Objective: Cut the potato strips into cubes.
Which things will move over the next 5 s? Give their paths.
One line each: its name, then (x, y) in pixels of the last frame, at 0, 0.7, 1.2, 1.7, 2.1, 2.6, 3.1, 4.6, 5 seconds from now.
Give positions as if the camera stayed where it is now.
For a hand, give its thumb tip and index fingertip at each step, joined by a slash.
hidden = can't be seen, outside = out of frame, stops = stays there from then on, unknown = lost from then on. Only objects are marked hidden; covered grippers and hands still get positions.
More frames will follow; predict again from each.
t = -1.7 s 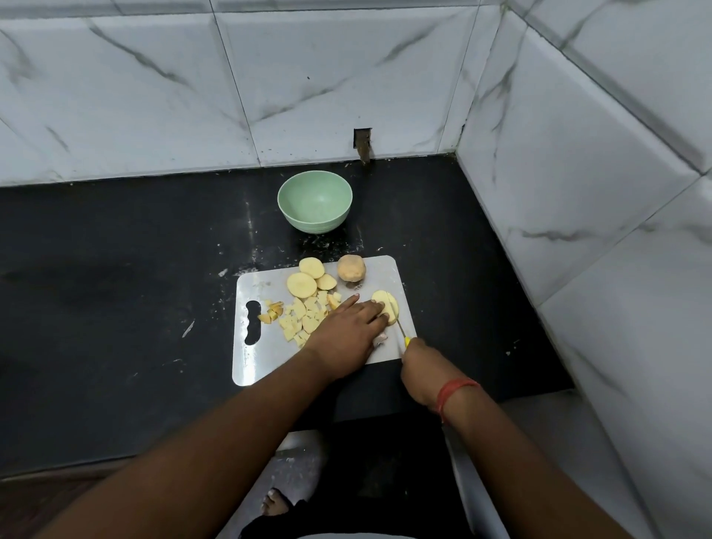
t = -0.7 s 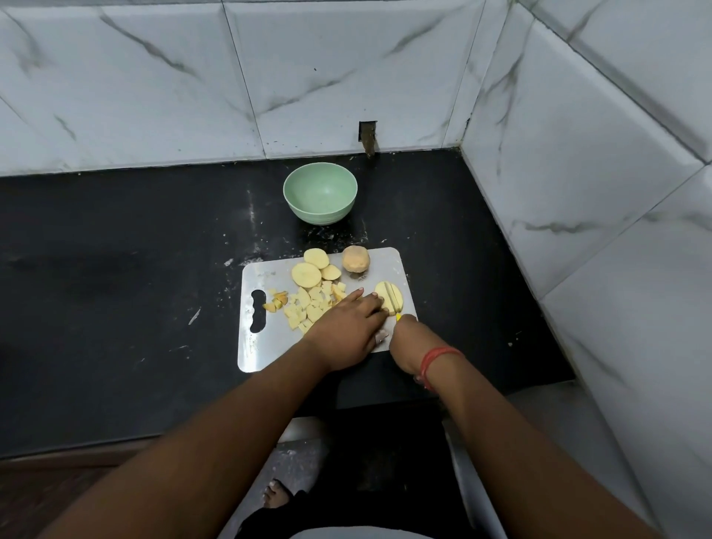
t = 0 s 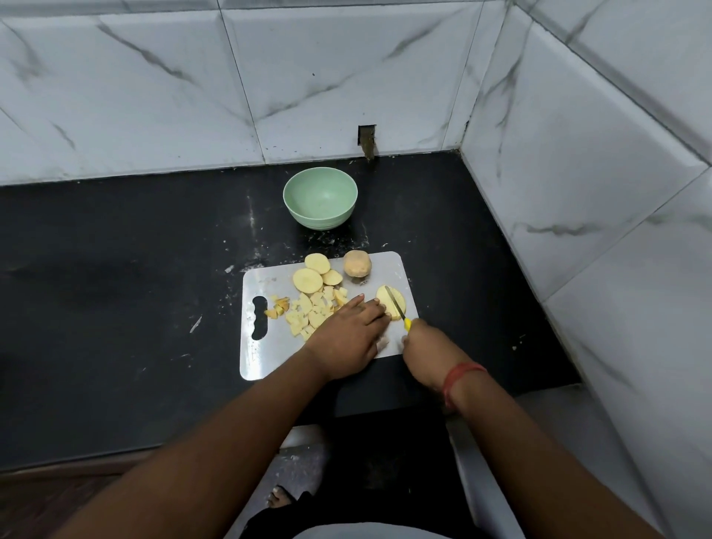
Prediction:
yellow-handled knife: (403, 315) (397, 322) (399, 324) (408, 348) (418, 340) (416, 332) (416, 341) (406, 335) (396, 328)
left hand: (383, 338)/(385, 314) (384, 337)/(385, 315) (384, 339)/(382, 314) (384, 342)/(385, 314) (388, 340)/(387, 311) (389, 334)/(381, 307) (386, 332)/(381, 306) (385, 333)/(376, 302) (381, 332)/(373, 305)
right hand: (408, 341)/(413, 336) (409, 350)/(412, 344) (409, 353)/(412, 345) (416, 377)/(417, 372) (426, 364)/(430, 365) (420, 351)/(425, 353) (422, 366)/(426, 360) (412, 361)/(415, 355) (406, 356)/(406, 348)

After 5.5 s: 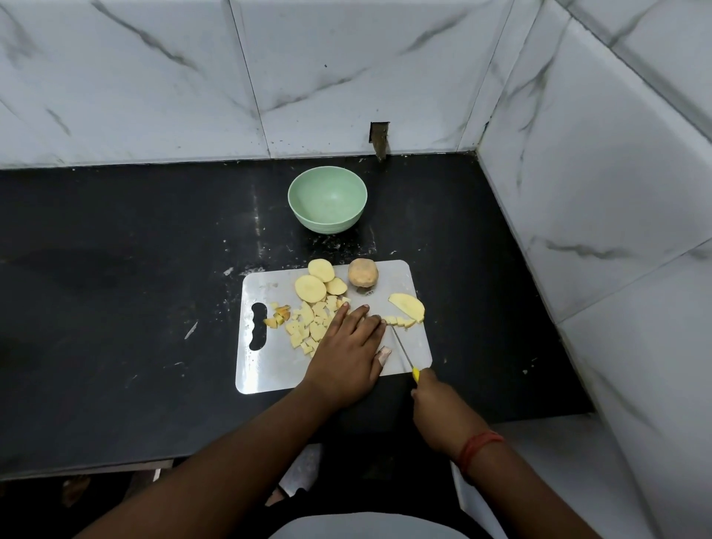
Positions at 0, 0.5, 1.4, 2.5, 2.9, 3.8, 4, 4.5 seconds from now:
yellow-handled knife: (409, 361) (402, 351) (432, 340) (439, 320) (433, 339) (418, 342) (424, 356) (419, 356)
oval potato slice: (408, 306) (408, 306) (407, 305) (400, 298) stops
left hand: (385, 347)/(379, 322) (384, 347)/(378, 322) (387, 348)/(381, 319) (416, 335)/(400, 305) (410, 345)/(397, 317) (400, 348)/(391, 317) stops
right hand: (418, 395)/(422, 380) (408, 381)/(411, 372) (428, 362)/(434, 369) (440, 339)/(445, 338) (440, 361)/(440, 361) (429, 375)/(428, 364) (432, 387)/(438, 364) (427, 387)/(430, 377)

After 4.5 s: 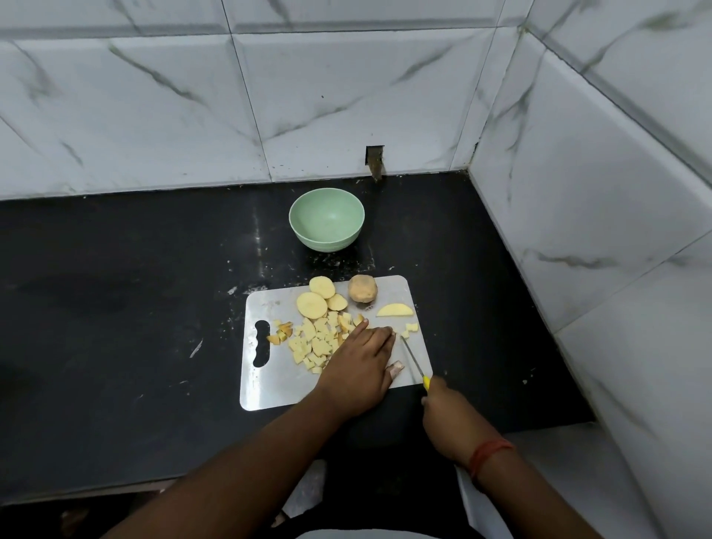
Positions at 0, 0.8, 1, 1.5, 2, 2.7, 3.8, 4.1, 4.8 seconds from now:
yellow-handled knife: (419, 369) (403, 360) (411, 372) (409, 368) (425, 385) (461, 344) (461, 330) (450, 334) (437, 344)
left hand: (398, 362)/(390, 332) (388, 356)/(381, 330) (388, 357)/(380, 334) (387, 369)/(386, 347) (386, 367)/(385, 339) (394, 361)/(393, 332) (384, 365)/(390, 359) (356, 340)/(353, 328) (407, 352)/(394, 319)
right hand: (429, 400)/(431, 390) (416, 391)/(415, 383) (419, 401)/(419, 393) (420, 400)/(420, 392) (428, 410)/(433, 415) (455, 366)/(462, 375) (451, 351)/(457, 362) (442, 352)/(447, 360) (434, 362)/(440, 368)

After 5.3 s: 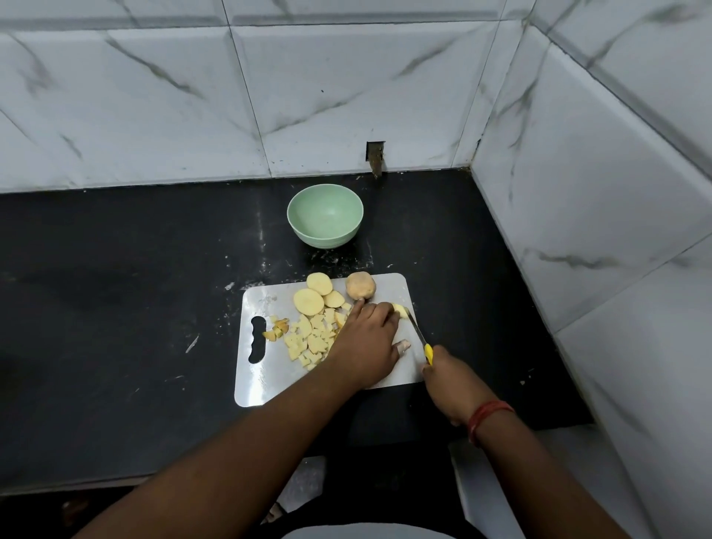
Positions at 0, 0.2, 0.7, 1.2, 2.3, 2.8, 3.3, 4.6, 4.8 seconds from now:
yellow-handled knife: (423, 339) (423, 332) (419, 342) (411, 334) (419, 350) (403, 343) (403, 346) (416, 371) (428, 370)
left hand: (406, 340)/(393, 310) (406, 339)/(397, 308) (395, 347)/(385, 318) (390, 340)/(380, 317) (387, 344)/(382, 315) (383, 344)/(376, 320) (378, 348)/(371, 322) (393, 357)/(381, 337) (394, 353)/(386, 329)
right hand: (425, 359)/(430, 362) (425, 352)/(430, 350) (425, 364)/(429, 361) (422, 363)/(424, 350) (429, 379)/(429, 369) (417, 375)/(416, 364) (415, 372)/(414, 366) (425, 400)/(424, 391) (425, 392)/(429, 398)

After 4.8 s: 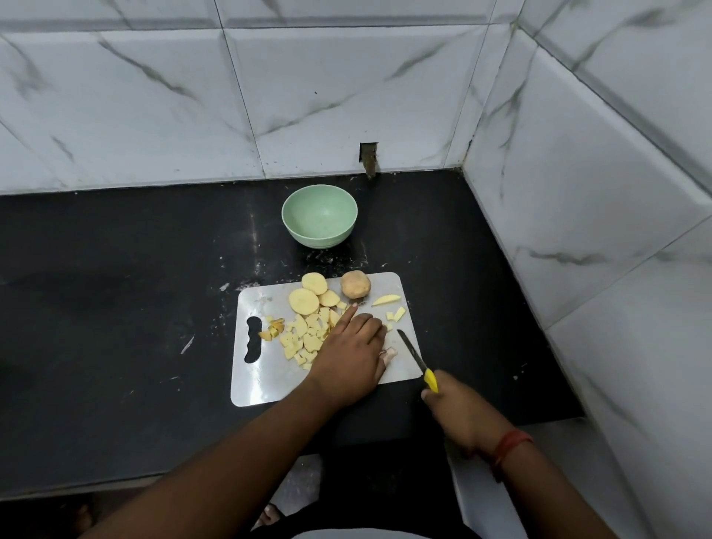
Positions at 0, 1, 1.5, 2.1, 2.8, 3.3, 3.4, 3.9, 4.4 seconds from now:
yellow-handled knife: (423, 367) (415, 327) (416, 343) (405, 331) (402, 330) (411, 338) (406, 335) (396, 332) (417, 350)
left hand: (389, 351)/(381, 328) (398, 333)/(384, 306) (394, 331)/(384, 304) (394, 332)/(383, 306) (386, 337)/(377, 316) (383, 334)/(375, 307) (379, 335)/(371, 310) (381, 333)/(373, 311) (387, 328)/(378, 306)
right hand: (420, 389)/(425, 395) (420, 346)/(425, 345) (426, 370)/(426, 362) (416, 360)/(418, 348) (414, 357)/(417, 342) (421, 363)/(421, 355) (417, 359)/(417, 350) (411, 361)/(411, 343) (417, 369)/(420, 378)

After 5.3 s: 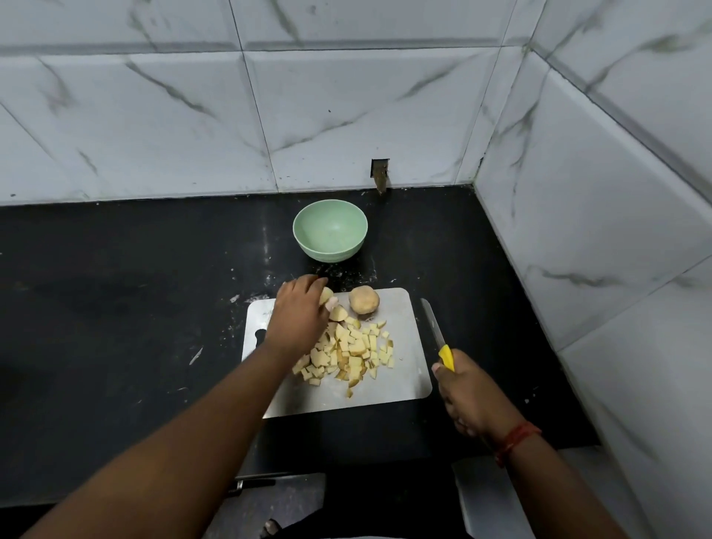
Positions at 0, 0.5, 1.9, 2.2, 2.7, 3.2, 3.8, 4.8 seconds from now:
yellow-handled knife: (441, 343) (427, 353) (454, 308) (472, 321) (431, 311) (422, 343) (411, 341) (405, 342)
round potato slice: (325, 296) (327, 294) (369, 313) (382, 321) (401, 332) stops
left hand: (328, 302)/(322, 279) (330, 296)/(324, 285) (380, 314)/(374, 310) (399, 339)/(405, 322) (416, 371)/(404, 343) (412, 370)/(404, 333) (393, 367)/(401, 336) (395, 365)/(390, 347)
right hand: (434, 360)/(437, 365) (424, 371)/(426, 380) (433, 323)/(428, 316) (447, 334)/(443, 327) (419, 333)/(412, 331) (428, 368)/(432, 362) (408, 371)/(413, 363) (414, 373)/(418, 360)

